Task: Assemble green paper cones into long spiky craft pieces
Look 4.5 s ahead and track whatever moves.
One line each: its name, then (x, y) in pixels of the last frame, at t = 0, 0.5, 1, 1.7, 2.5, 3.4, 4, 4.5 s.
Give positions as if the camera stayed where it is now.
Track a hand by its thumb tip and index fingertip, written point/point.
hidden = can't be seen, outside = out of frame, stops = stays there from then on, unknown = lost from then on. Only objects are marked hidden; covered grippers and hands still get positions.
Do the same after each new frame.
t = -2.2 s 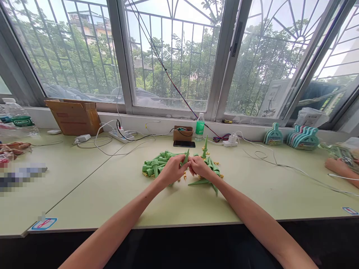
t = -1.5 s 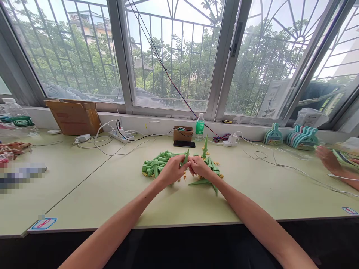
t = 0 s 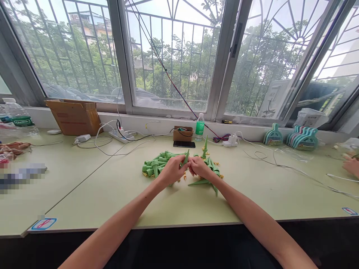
left hand: (189, 163)/(186, 167) (189, 163)/(184, 167) (189, 163)/(184, 167) (189, 163)/(186, 166) (190, 156)/(185, 164) stops

